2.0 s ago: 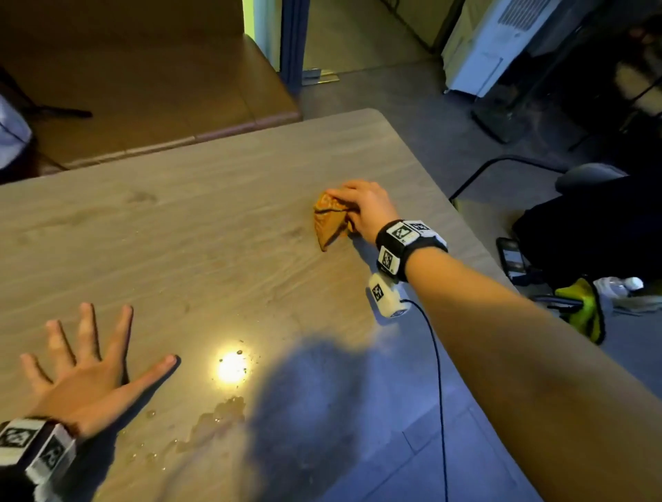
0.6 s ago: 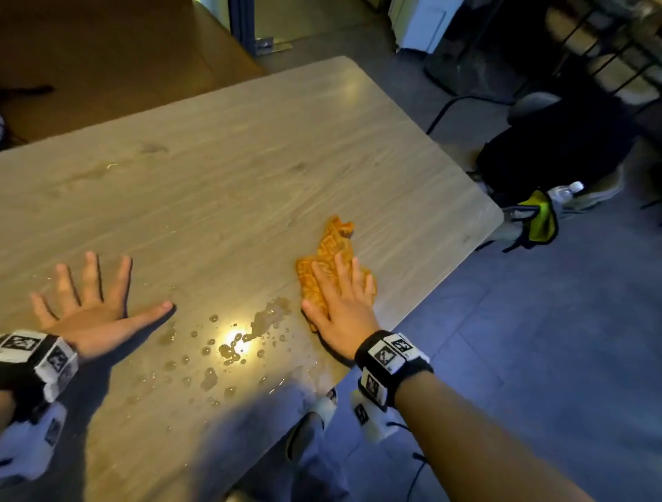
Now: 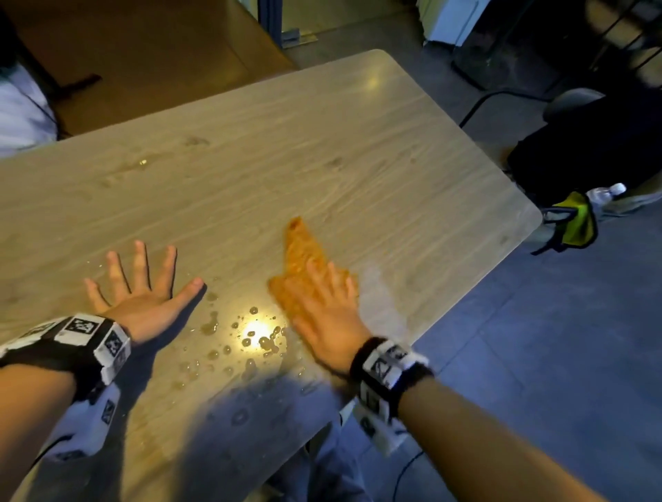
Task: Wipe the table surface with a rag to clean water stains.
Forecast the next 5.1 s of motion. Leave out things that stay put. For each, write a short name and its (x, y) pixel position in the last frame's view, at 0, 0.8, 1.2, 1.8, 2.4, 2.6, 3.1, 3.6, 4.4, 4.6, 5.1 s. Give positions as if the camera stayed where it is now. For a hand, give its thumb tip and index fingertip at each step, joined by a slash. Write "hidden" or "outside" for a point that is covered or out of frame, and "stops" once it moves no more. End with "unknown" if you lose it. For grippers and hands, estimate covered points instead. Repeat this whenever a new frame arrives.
orange rag: (308, 269) (325, 196) (264, 222) (258, 135) (196, 118) (198, 153) (209, 120) (239, 140) (207, 99) (231, 144) (348, 311)
left hand: (204, 274)/(185, 254) (196, 272)/(169, 247) (189, 263)/(169, 244) (169, 265)/(121, 223) (172, 267)/(101, 216) (177, 267)/(99, 220) (174, 281)/(128, 258) (172, 265)/(96, 225) (175, 274)/(117, 231) (182, 280)/(107, 222) (217, 322)/(175, 265)
right hand: (293, 314)/(288, 278) (317, 220)/(321, 193) (282, 252)/(263, 222) (257, 160)/(255, 132) (186, 146)/(179, 118) (215, 170)/(190, 151) (203, 98)/(196, 102) (230, 118)/(241, 122) (219, 116)/(205, 103) (247, 160)/(228, 143) (360, 330)/(340, 308)

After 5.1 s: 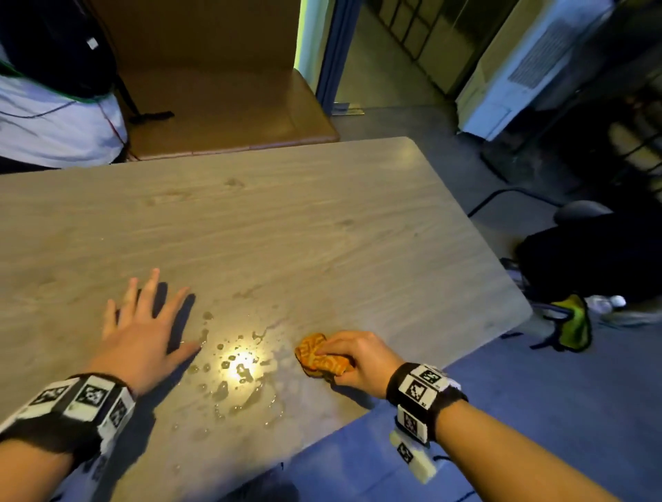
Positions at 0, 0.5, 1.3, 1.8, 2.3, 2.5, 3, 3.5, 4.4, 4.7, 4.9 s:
orange rag: (323, 357) (330, 224) (375, 435) (408, 271) (383, 387) (378, 483) (372, 396) (296, 377) (265, 337) (298, 324) (248, 316)
left hand: (205, 340)/(184, 281) (228, 392)/(192, 326) (251, 435)/(218, 353) (255, 479)/(227, 364) (258, 477)/(227, 361) (244, 486)/(229, 368) (140, 487)/(136, 390) (103, 469)/(100, 355) (91, 494)/(104, 349) (88, 496)/(104, 349) (92, 484)/(102, 345)
right hand: (329, 378)/(317, 354) (335, 238)/(334, 220) (372, 458)/(361, 433) (413, 284)/(404, 266) (384, 401)/(375, 375) (370, 489)/(364, 464) (395, 366)/(384, 392) (240, 415)/(270, 360) (213, 355)/(240, 317) (266, 340)/(284, 305) (204, 350)/(220, 307)

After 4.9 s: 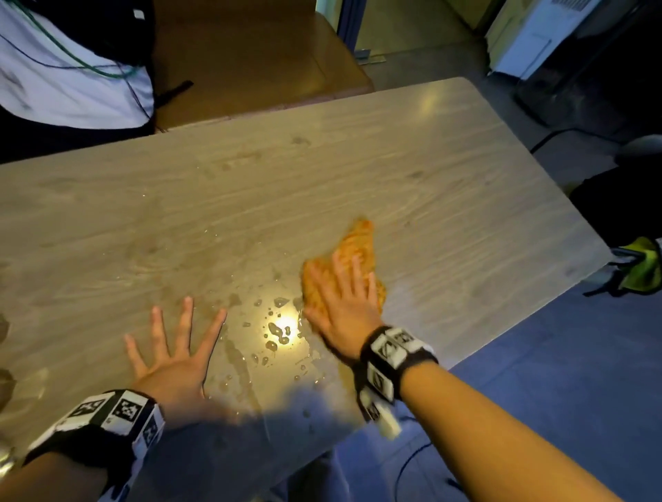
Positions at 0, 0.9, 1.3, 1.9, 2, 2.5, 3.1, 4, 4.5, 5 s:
orange rag: (345, 273) (305, 211) (300, 181) (273, 171) (302, 157) (245, 148) (291, 162) (303, 204) (377, 306) (350, 195)
left hand: (253, 426)/(219, 307) (248, 413)/(220, 338) (226, 276)/(182, 228) (229, 275)/(183, 252) (228, 274)/(184, 251) (229, 274)/(189, 251) (229, 275)/(186, 249) (231, 274)/(180, 219) (327, 411)/(266, 308) (315, 420)/(268, 347)
right hand: (310, 308)/(316, 267) (271, 242)/(276, 205) (262, 206)/(271, 172) (265, 209)/(252, 175) (294, 176)/(288, 149) (244, 167)/(232, 164) (280, 185)/(282, 141) (324, 225)/(302, 210) (397, 322)/(372, 284) (363, 207)/(347, 185)

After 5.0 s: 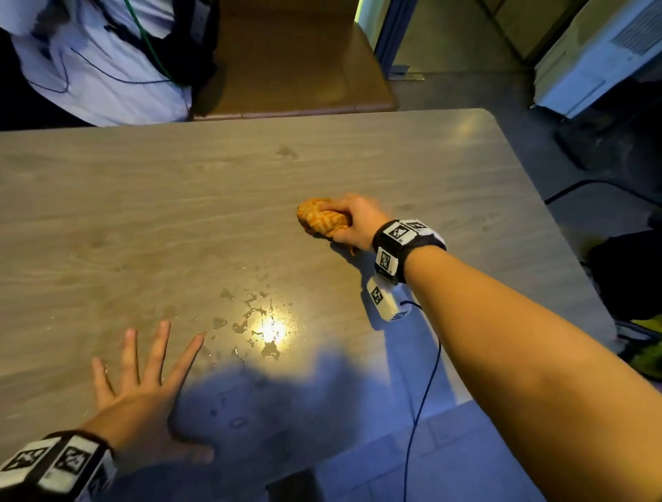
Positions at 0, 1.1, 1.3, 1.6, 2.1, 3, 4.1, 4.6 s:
orange rag: (324, 217) (384, 301) (346, 272) (325, 366) outside (233, 394) (237, 330) (273, 262)
left hand: (209, 471)/(203, 366) outside/(192, 375) outside/(192, 374) outside/(193, 375) outside/(116, 388) outside/(68, 378) outside/(66, 372) (88, 498)/(87, 394)
right hand: (334, 233)/(323, 207) (397, 321)/(389, 286) (360, 290)/(351, 255) (336, 396)/(318, 357) outside/(353, 476) (207, 412)/(212, 362) (224, 347)/(219, 303) (255, 273)/(261, 236)

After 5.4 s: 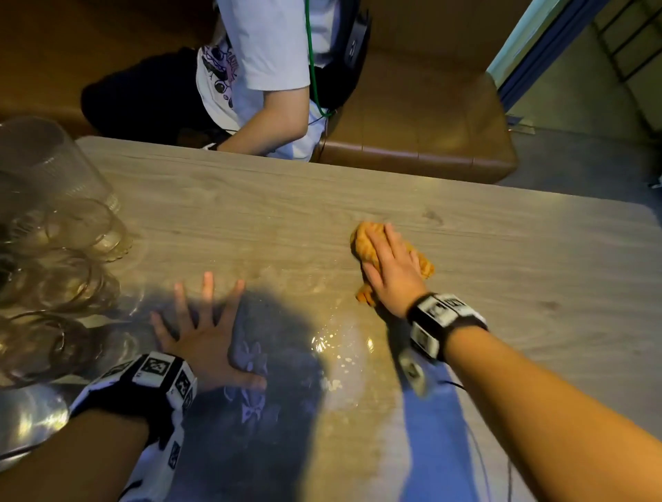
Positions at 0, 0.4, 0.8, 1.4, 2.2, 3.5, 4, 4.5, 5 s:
orange rag: (385, 257) (386, 236) (366, 230) (370, 186) (346, 191) (375, 459) (382, 319) outside (431, 472)
left hand: (273, 383)/(237, 279) (275, 378)/(237, 282) (276, 377)/(238, 281) (274, 378)/(244, 287) (277, 376)/(239, 279) outside/(213, 423) outside/(214, 420) outside/(217, 431) outside/(219, 430)
right hand: (365, 266)/(368, 230) (372, 246)/(373, 214) (355, 245)/(348, 210) (371, 165)/(368, 169) (356, 207)/(348, 179) (382, 499)/(397, 433) (396, 349)/(387, 311) outside outside/(442, 458)

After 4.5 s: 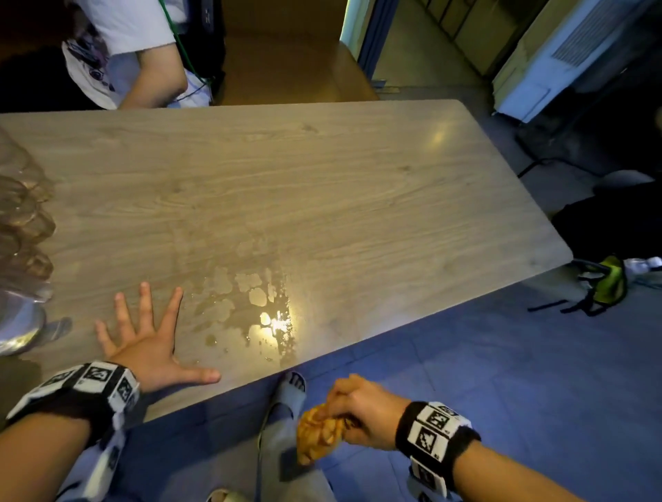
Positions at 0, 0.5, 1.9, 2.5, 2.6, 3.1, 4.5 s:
orange rag: (321, 434) (347, 276) (267, 289) (244, 308) (227, 340) (223, 342) (222, 173)
left hand: (227, 376)/(177, 286) (227, 376)/(179, 286) (182, 403)/(141, 300) (183, 403)/(140, 298) (182, 403)/(141, 298) (181, 402)/(141, 298) (205, 262)/(130, 218)
right hand: (335, 423)/(313, 408) (360, 297)/(351, 265) (261, 301)/(271, 260) (218, 348)/(215, 304) (223, 377)/(202, 342) (218, 367)/(192, 342) (205, 186)/(198, 159)

